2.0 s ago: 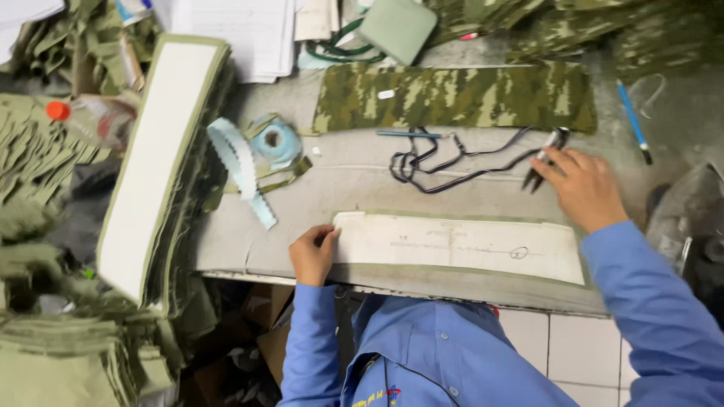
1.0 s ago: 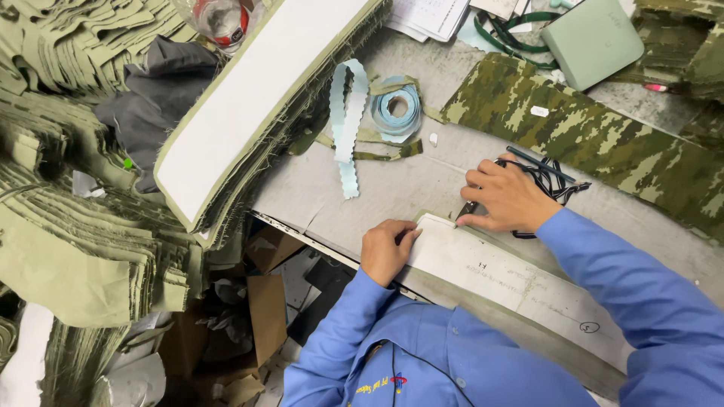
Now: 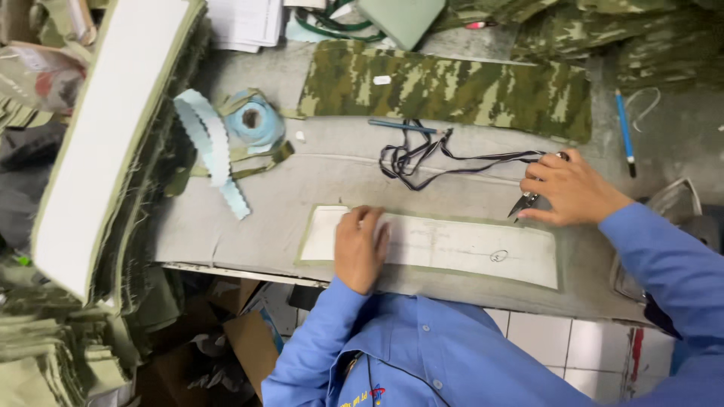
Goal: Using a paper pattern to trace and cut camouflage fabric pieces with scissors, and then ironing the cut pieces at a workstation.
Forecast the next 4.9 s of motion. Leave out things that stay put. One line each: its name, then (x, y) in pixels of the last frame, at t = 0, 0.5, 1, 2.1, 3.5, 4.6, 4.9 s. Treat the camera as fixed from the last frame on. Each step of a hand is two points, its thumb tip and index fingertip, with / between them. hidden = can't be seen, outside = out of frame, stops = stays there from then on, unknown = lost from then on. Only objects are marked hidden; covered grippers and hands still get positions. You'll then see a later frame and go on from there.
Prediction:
thread snips on a lanyard: (534, 192) (536, 197) (546, 177) (552, 157) stops
steam iron: (662, 243) (662, 243) (662, 243) (534, 261) (409, 223) (653, 244) (653, 244)
left hand: (386, 232)/(383, 215) (505, 228)/(504, 231) (510, 237)/(513, 234) (453, 240)/(460, 230) (343, 231)/(337, 213) (336, 234)/(320, 222) (328, 236)/(317, 227)
right hand: (519, 223)/(532, 198) (527, 230)/(532, 205) (544, 213)/(541, 177) (542, 276)/(545, 236) (374, 244)/(365, 206) (598, 230)/(607, 212) (505, 243)/(502, 227)

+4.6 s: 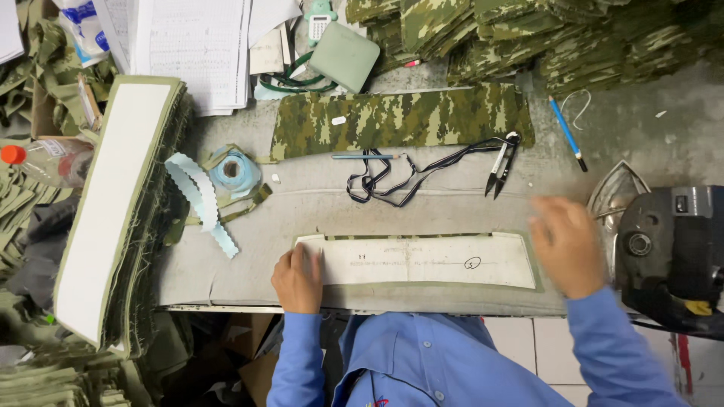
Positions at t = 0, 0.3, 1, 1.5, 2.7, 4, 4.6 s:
white paper pattern: (412, 260) (407, 261) (401, 207) stops
gray-blue pencil: (364, 156) (364, 156) (353, 153) (358, 258) (493, 116) (342, 138) (390, 119)
camouflage fabric piece with white backing: (412, 262) (412, 262) (402, 258) (383, 243) (410, 123) stops
left hand: (318, 262)/(302, 253) (307, 264)/(297, 257) (301, 274)/(291, 275) (300, 240)/(305, 214) (246, 201)/(239, 190) (182, 192)/(168, 182) (105, 241)/(74, 241)
right hand: (544, 225)/(549, 207) (468, 248)/(463, 234) (365, 166)/(359, 155) (344, 257)/(347, 253) (485, 130)/(480, 122) (343, 131)/(349, 130) (358, 126)/(363, 125)

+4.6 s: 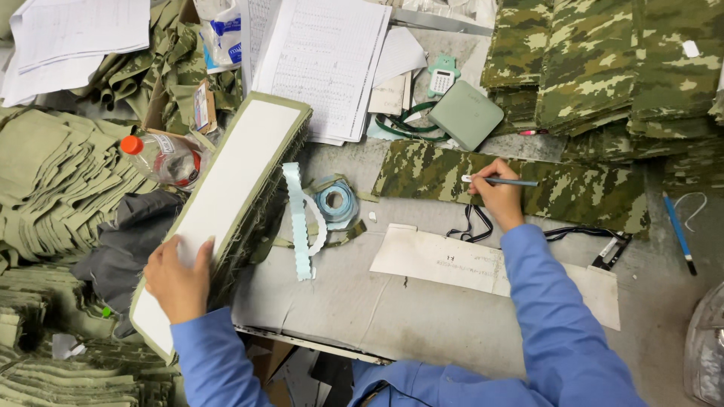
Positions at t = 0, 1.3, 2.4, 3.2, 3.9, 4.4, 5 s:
white paper pattern: (496, 270) (496, 270) (502, 274) (478, 330) (466, 325) stops
thread snips on a lanyard: (609, 254) (609, 254) (609, 254) (609, 254) (545, 256) (404, 255) (400, 257)
gray-blue pencil: (509, 182) (510, 193) (493, 212) stops
camouflage fabric piece with white backing: (224, 209) (232, 195) (476, 330) (477, 332) (466, 328) stops
left hand: (210, 249)/(180, 243) (198, 246)/(180, 241) (395, 251)/(385, 242) (361, 305)/(353, 300) (367, 303)/(364, 298) stops
right hand: (475, 182)/(482, 183) (499, 218)/(505, 212) (627, 315)/(636, 307) (604, 364)/(599, 353) (541, 261)/(531, 253) (396, 279)/(409, 257) (392, 281)/(402, 259)

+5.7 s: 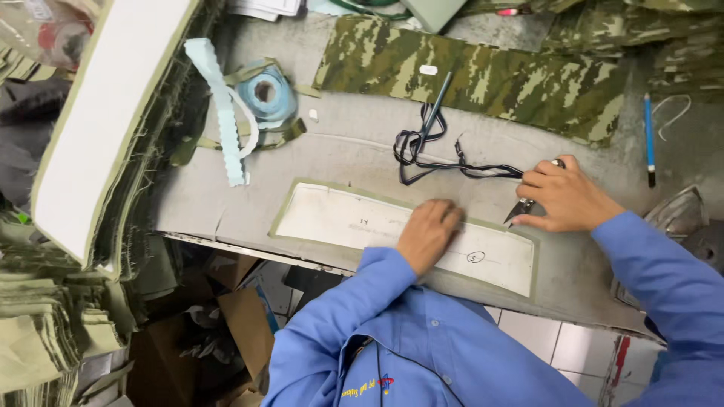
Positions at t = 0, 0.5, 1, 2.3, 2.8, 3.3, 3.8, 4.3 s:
white paper pattern: (396, 228) (396, 228) (396, 228) (396, 228) (396, 228) (396, 228) (396, 228) (425, 253)
thread snips on a lanyard: (528, 200) (525, 206) (553, 186) stops
steam iron: (673, 243) (673, 243) (686, 273) (411, 215) (402, 217) (548, 281) (669, 272) (645, 244)
gray-blue pencil: (437, 105) (437, 105) (437, 105) (437, 105) (437, 105) (437, 105) (437, 105) (434, 120)
left hand: (453, 232)/(459, 217) (492, 238)/(493, 235) (493, 246)/(496, 242) (334, 220)/(345, 210) (327, 217)/(331, 192) (344, 207)/(332, 201) (298, 214)/(291, 203) (291, 231)/(296, 237)
right hand: (514, 229)/(527, 203) (517, 236)/(529, 211) outside/(721, 255) (391, 229)/(395, 194) (389, 235)/(392, 203) (553, 284)/(565, 264) (718, 245)/(694, 265) (463, 132)/(447, 121)

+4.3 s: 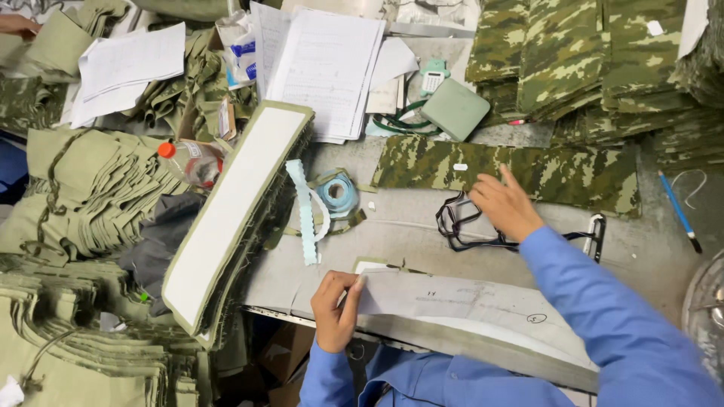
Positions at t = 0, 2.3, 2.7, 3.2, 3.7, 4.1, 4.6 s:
white paper pattern: (473, 308) (478, 232) stops
gray-blue pencil: (466, 200) hidden (355, 203) (472, 171) (514, 148) (499, 160) (500, 160)
light blue sticker strip: (305, 210) (304, 194) (326, 204) (296, 203) (303, 206) stops
camouflage fabric piece with white backing: (235, 215) (235, 215) (235, 215) (235, 215) (237, 197) (236, 194) (237, 190)
left hand: (361, 284)/(364, 291) (317, 190)/(283, 182) (341, 206)/(329, 200) (303, 201)/(277, 189) (226, 220)/(196, 216) (209, 240)/(188, 240) (208, 235)/(179, 233)

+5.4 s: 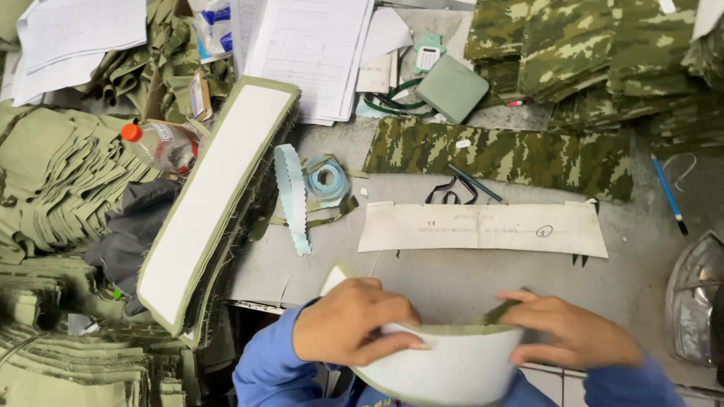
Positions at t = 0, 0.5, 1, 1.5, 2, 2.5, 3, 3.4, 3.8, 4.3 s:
white paper pattern: (480, 227) (478, 232) (472, 302) (470, 305) stops
thread snips on a lanyard: (584, 256) (584, 256) (584, 256) (584, 256) (593, 251) (577, 247) (394, 233) (403, 228) (386, 239) (381, 241)
camouflage fabric piece with white backing: (441, 360) (472, 307) (472, 307) (471, 307) stops
left hand: (419, 340)/(416, 329) (375, 236)/(363, 223) (363, 274)/(358, 273) (362, 274)/(357, 272) (361, 278)/(359, 275) (360, 275)/(360, 272) stops
right hand: (513, 365)/(494, 331) (597, 256)/(607, 240) (597, 354)/(596, 342) (600, 348)/(594, 335) (600, 247)/(579, 241) (578, 253)/(569, 242) (399, 243)/(413, 225) (413, 231)/(421, 231) (391, 254)/(402, 232) (386, 259)/(396, 237)

